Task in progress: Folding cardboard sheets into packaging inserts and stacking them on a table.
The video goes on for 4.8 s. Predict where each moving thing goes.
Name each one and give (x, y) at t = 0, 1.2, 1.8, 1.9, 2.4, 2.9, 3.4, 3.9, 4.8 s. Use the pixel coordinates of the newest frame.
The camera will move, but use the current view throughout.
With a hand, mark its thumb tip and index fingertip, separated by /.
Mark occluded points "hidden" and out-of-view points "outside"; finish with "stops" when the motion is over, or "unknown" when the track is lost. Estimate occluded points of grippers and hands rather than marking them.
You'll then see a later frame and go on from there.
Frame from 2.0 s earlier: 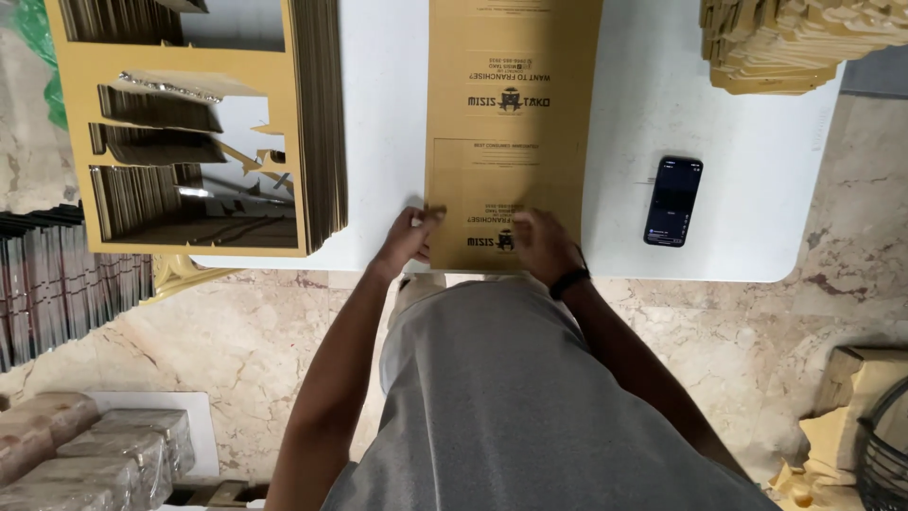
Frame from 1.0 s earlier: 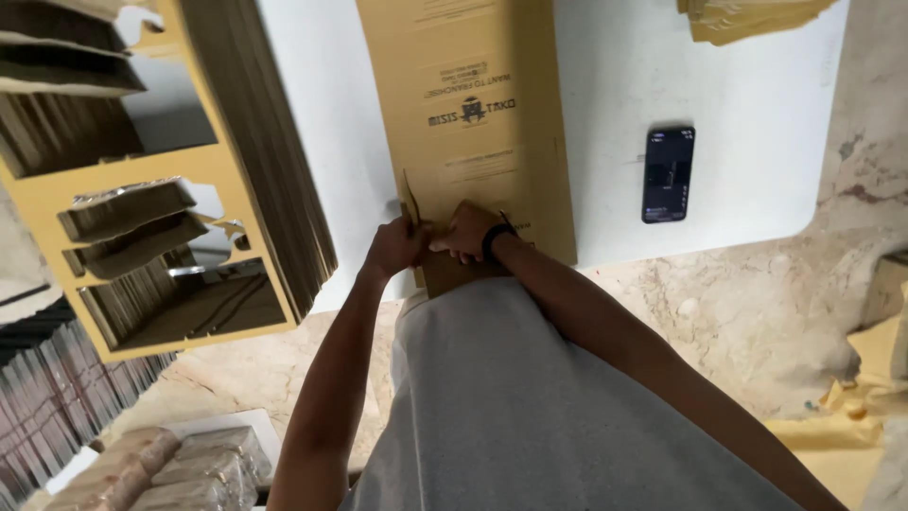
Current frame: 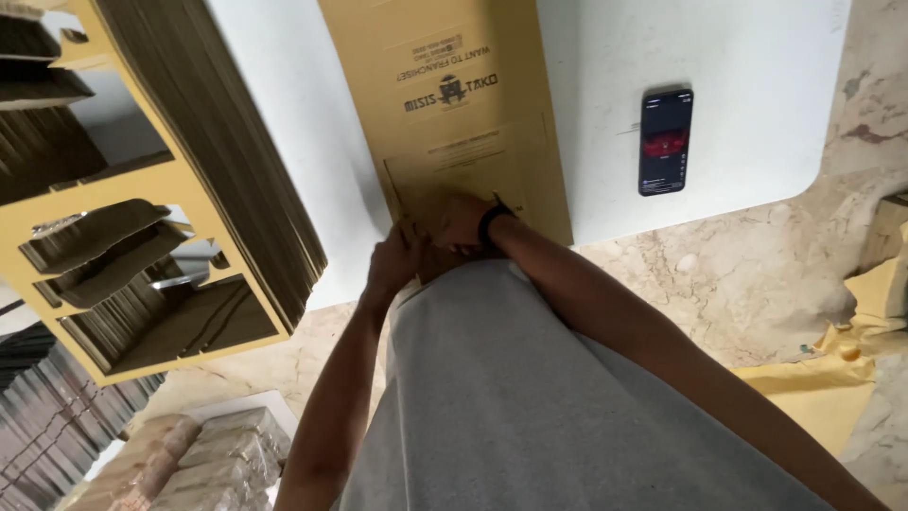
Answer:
left hand: (417, 231)/(405, 237) (427, 243)/(418, 249) (421, 229)/(410, 237) (418, 237)/(404, 245) (413, 224)/(402, 232) (415, 226)/(403, 223) (415, 226)/(403, 223) (411, 228)/(402, 234) (422, 211)/(406, 210)
right hand: (434, 241)/(449, 245) (431, 229)/(442, 230) (435, 238)/(448, 242) (445, 248)/(454, 243) (426, 227)/(440, 242) (427, 224)/(436, 235) (427, 225)/(435, 232) (428, 233)/(440, 238) (427, 220)/(432, 223)

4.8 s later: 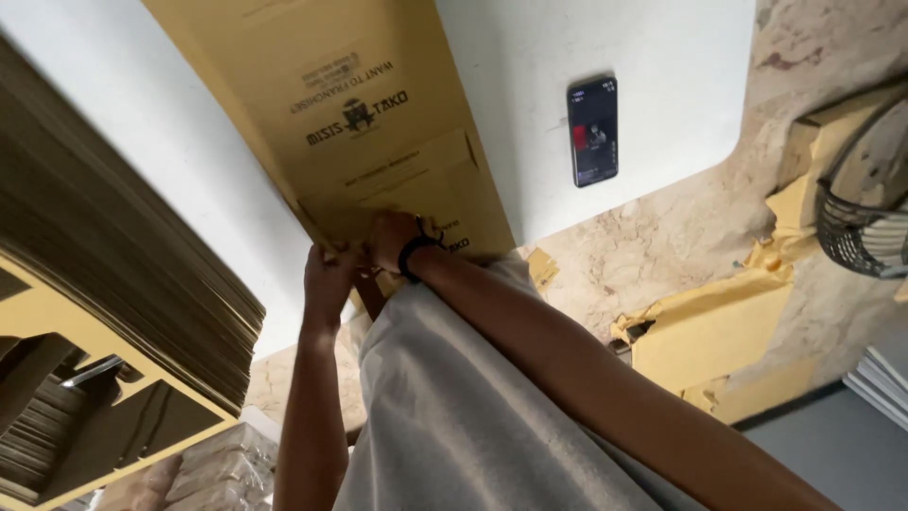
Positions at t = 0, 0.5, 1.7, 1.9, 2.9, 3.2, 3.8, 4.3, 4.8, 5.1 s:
bunch of long printed die-cut cardboard sheets: (369, 142) (369, 147) (384, 160) (394, 172) (384, 167) (385, 161) (383, 154) (384, 156) (381, 151) (386, 157)
left hand: (362, 250)/(345, 247) (368, 261)/(350, 259) (401, 300)/(374, 284) (375, 317)/(349, 306) (496, 236)/(434, 180) (488, 239)/(431, 179) (471, 222)/(431, 174) (470, 225)/(433, 175) (470, 246)/(445, 191) (483, 254)/(454, 193)
right hand: (371, 250)/(377, 253) (374, 245)/(376, 250) (502, 212)/(519, 206) (482, 233)/(475, 223) (490, 212)/(497, 207) (494, 218)/(500, 216) (471, 215)/(482, 229) (471, 225)/(483, 235) (477, 229)/(481, 224) (483, 232)/(487, 219)

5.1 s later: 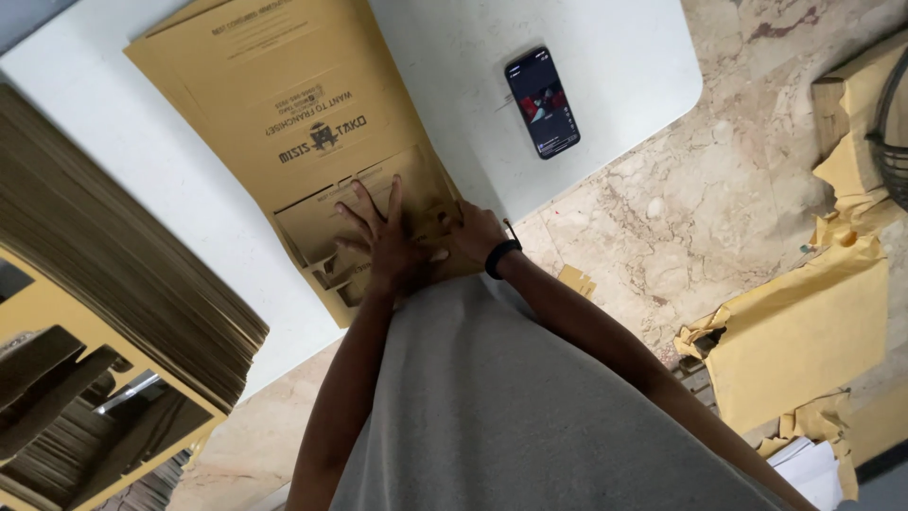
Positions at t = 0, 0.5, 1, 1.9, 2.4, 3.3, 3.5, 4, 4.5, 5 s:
bunch of long printed die-cut cardboard sheets: (333, 158) (342, 154) (345, 151) (335, 147) (342, 151) (341, 146) (339, 146) (333, 145) (337, 142) (347, 143)
bunch of cut-out cardboard box blanks: hidden hidden hidden hidden hidden (374, 211) (365, 186) (359, 174) (366, 176) (418, 327)
left hand: (441, 233)/(394, 173) (390, 212)/(402, 177) (426, 230)/(393, 177) (425, 217)/(398, 168) (432, 217)/(394, 165) (393, 264)/(377, 253) (368, 224)/(349, 216) (365, 203)/(348, 200) (369, 209)/(347, 201) (379, 375)/(358, 294)
right hand: (447, 219)/(455, 210) (433, 217)/(438, 218) (444, 205)/(438, 219) (426, 185)/(427, 220) (435, 186)/(438, 202) (443, 153)/(441, 182) (419, 200)/(425, 208) (368, 185)/(372, 183) (399, 204)/(401, 198) (481, 307)/(472, 321)

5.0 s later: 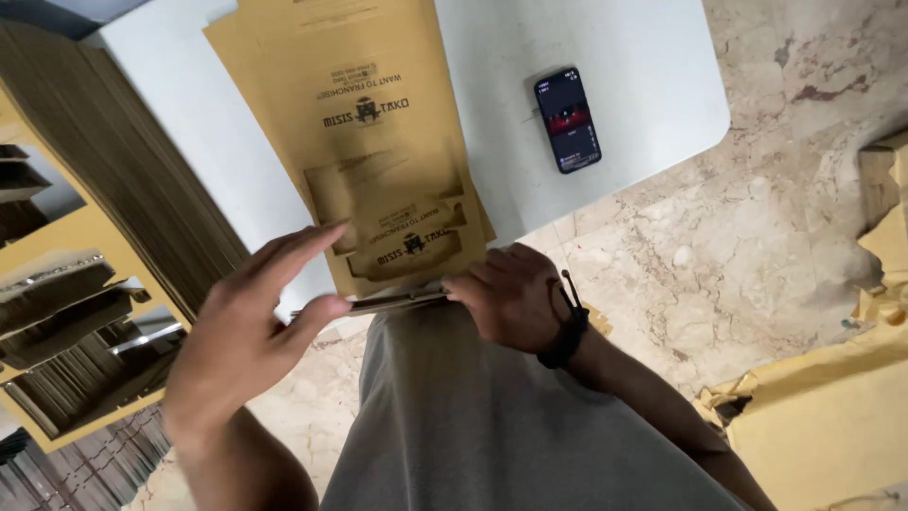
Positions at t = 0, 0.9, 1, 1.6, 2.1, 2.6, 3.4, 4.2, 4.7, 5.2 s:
bunch of long printed die-cut cardboard sheets: (373, 136) (373, 136) (373, 136) (373, 136) (373, 136) (372, 137) (371, 135) (333, 224) (375, 169) (361, 144)
bunch of cut-out cardboard box blanks: (404, 298) (376, 200) (374, 199) (386, 203) (431, 223) outside outside hidden hidden hidden
left hand: (346, 303)/(340, 228) (325, 218)/(310, 201) (327, 212)/(306, 195) (376, 204)/(383, 201) (401, 228)/(392, 236) (402, 244)/(395, 224) (433, 263)/(424, 227) (410, 474)/(317, 123) (90, 181)/(149, 110) (258, 120)/(274, 113)
right hand: (463, 278)/(453, 291) (461, 179)/(434, 148) (460, 177)/(432, 161) (471, 176)/(440, 162) (519, 249)/(501, 226) outside (745, 41)/(721, 54) (535, 235)/(536, 173) (486, 211)/(473, 200) (455, 214)/(461, 204)

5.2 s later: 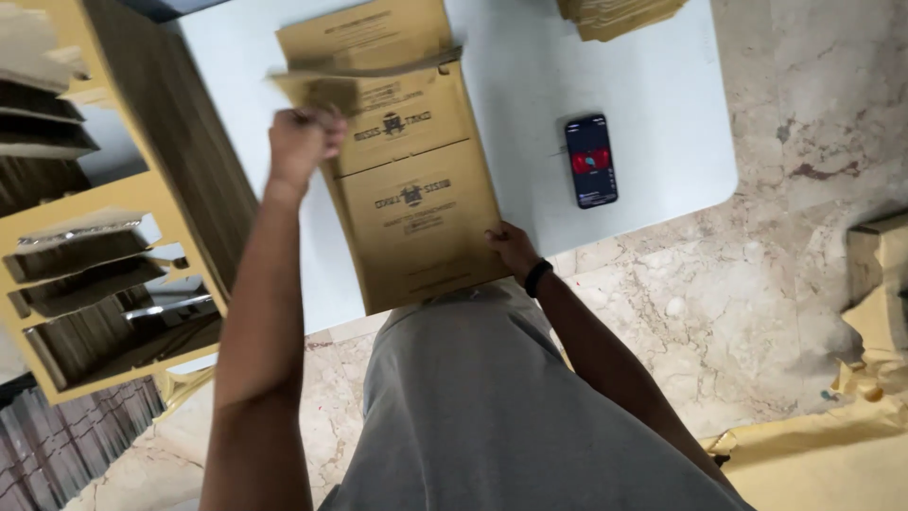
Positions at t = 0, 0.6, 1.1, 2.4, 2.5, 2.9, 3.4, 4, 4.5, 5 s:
left hand: (326, 124)/(340, 120) (339, 187)/(342, 200) (355, 200)/(350, 206) (364, 196)/(350, 221) (367, 202)/(354, 224) (358, 227)/(341, 222) (354, 237)/(346, 232) (366, 236)/(356, 216) (369, 258)/(354, 258) (371, 252)/(352, 250)
right hand: (478, 235)/(483, 227) (475, 237)/(484, 231) (360, 206)/(375, 223) (373, 209)/(378, 205) (377, 216)/(383, 218) (367, 196)/(380, 224) (355, 222)/(375, 243) (374, 230)/(383, 245) (374, 265)/(399, 266) (383, 262)/(394, 266)

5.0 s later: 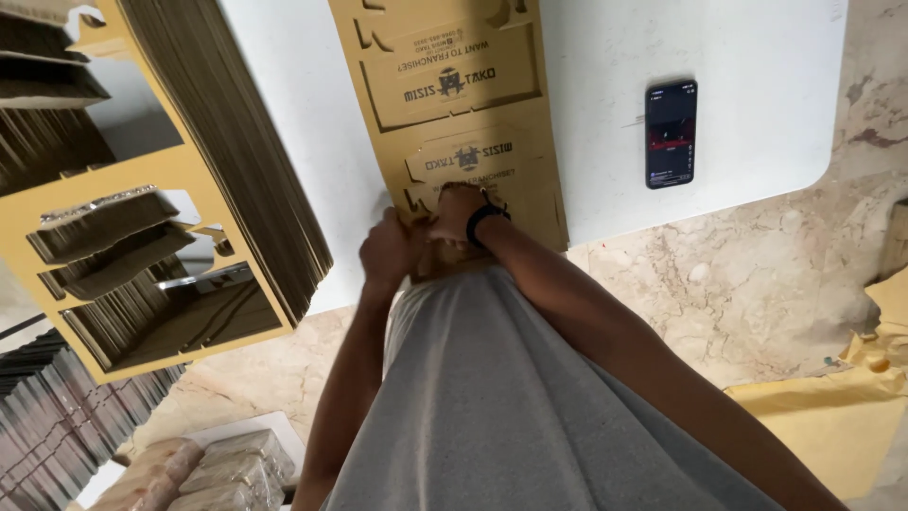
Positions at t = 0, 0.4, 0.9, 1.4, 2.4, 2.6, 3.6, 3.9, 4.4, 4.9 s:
left hand: (422, 230)/(400, 225) (416, 215)/(402, 207) (431, 213)/(397, 200) (407, 186)/(378, 177) (415, 192)/(409, 150) (411, 185)/(394, 162) (389, 264)/(403, 264) (383, 271)/(409, 278) (393, 281)/(422, 292) (402, 256)/(379, 248)
right hand: (434, 241)/(447, 246) (433, 225)/(443, 239) (426, 233)/(451, 244) (417, 190)/(442, 218) (433, 201)/(437, 215) (433, 195)/(435, 209) (466, 252)/(483, 229) (465, 254)/(484, 229) (460, 247)/(474, 216) (547, 255)/(564, 255)

